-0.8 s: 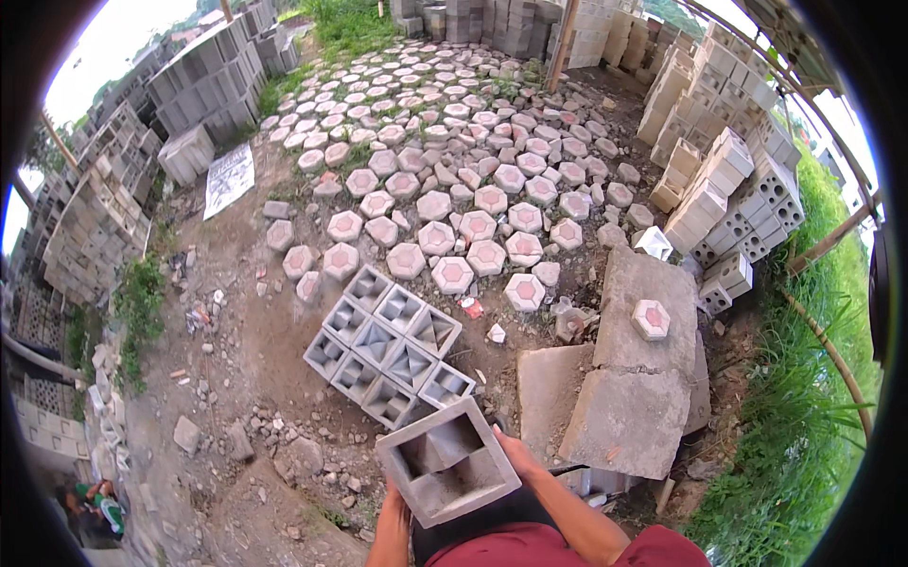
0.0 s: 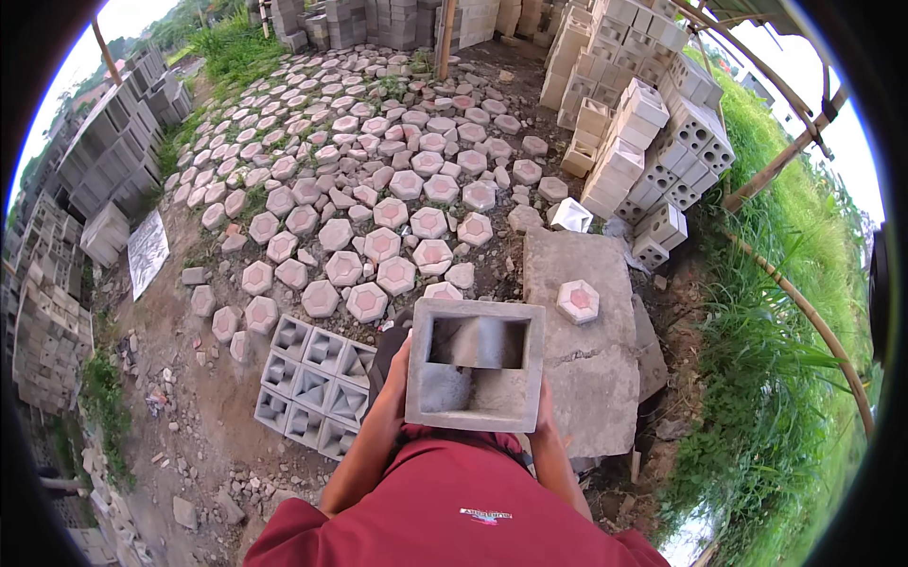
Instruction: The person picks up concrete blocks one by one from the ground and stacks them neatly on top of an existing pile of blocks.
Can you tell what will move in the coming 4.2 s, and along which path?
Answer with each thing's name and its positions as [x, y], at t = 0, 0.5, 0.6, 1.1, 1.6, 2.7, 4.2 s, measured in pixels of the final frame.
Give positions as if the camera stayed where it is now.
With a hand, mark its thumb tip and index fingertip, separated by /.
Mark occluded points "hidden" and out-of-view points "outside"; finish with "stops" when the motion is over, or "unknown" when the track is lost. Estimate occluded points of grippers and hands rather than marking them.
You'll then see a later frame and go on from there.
gray square concrete ventilation block: [475, 366] [420, 164] [418, 143] [433, 80] [455, 60] [475, 23] outside
left hand: [412, 332]/[440, 337] [379, 140]/[398, 149] [378, 119]/[396, 128] [401, 64]/[413, 73] [428, 44]/[438, 52] [456, 14]/[461, 22] outside/[483, 0]
right hand: [542, 365]/[514, 362] [476, 170]/[456, 176] [470, 148]/[451, 155] [475, 79]/[460, 83] [488, 56]/[475, 66] [498, 26]/[492, 30] outside/[504, 3]

